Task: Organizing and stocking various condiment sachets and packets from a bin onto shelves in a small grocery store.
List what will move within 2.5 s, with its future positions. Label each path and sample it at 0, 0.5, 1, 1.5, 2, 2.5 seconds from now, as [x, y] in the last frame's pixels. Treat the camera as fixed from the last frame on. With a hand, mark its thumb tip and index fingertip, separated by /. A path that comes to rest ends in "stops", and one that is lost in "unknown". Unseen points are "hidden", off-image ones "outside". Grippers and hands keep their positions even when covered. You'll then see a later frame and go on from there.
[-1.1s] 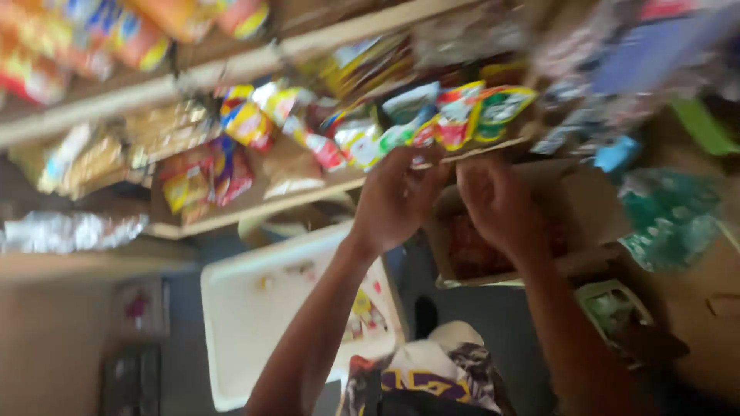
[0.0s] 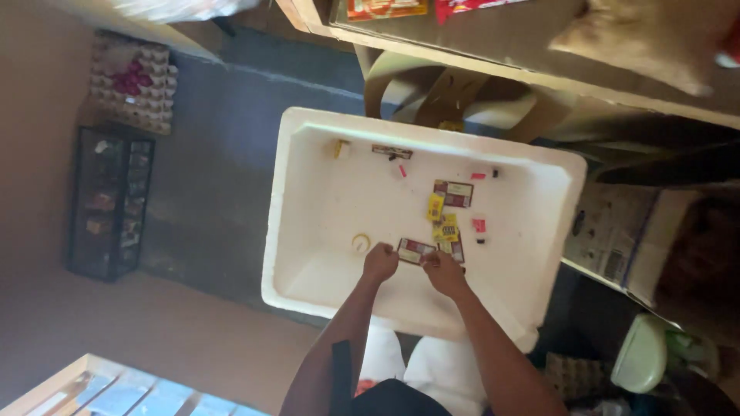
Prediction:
yellow and maroon oyster sauce sachet: [415, 251] [428, 239] [408, 229] [373, 284] [330, 299] hidden
left hand: [395, 251]/[391, 246] [420, 236]/[410, 235] [389, 253]/[394, 244] [322, 296]/[305, 248] [265, 313]/[291, 289] unknown
right hand: [425, 259]/[429, 256] [429, 246]/[443, 242] [423, 220]/[415, 223] [405, 274]/[405, 252] [379, 288]/[372, 266] unknown

